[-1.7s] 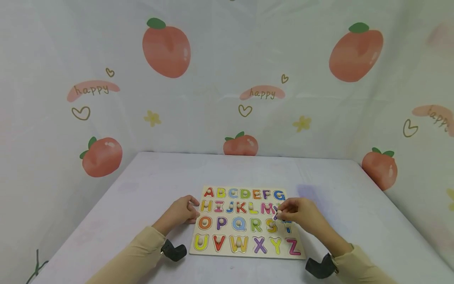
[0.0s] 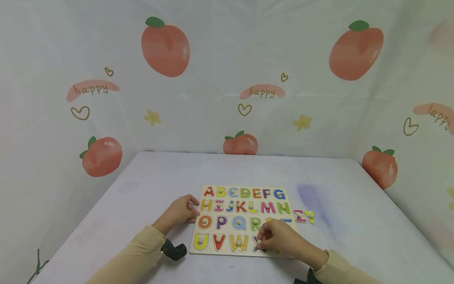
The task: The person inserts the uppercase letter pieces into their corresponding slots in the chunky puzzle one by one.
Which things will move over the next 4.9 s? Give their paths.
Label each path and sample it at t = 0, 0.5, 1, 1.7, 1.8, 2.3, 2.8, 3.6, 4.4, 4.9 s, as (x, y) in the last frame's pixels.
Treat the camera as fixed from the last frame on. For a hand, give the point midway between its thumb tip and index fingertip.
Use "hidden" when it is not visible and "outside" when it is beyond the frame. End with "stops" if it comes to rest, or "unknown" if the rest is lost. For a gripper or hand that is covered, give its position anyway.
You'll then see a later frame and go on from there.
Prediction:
yellow letter Y piece: (310, 216) (310, 216) (310, 216) (309, 215) (310, 215) (305, 203) (280, 232) (275, 244) stops
right hand: (256, 248) (256, 248) (286, 212) (310, 219) (311, 220) (304, 208) (279, 234) (273, 249) (300, 212) (297, 219)

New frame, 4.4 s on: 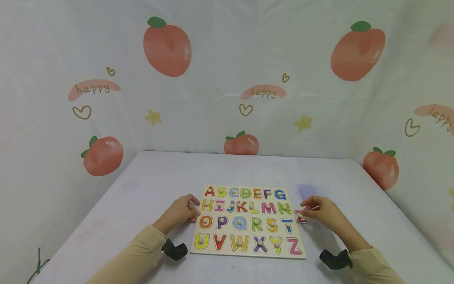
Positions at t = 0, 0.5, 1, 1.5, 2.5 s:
pink letter Z piece: (300, 216) (300, 216) (298, 217) (293, 244) (293, 246)
right hand: (300, 212) (298, 219) (297, 221) (291, 248) (291, 252)

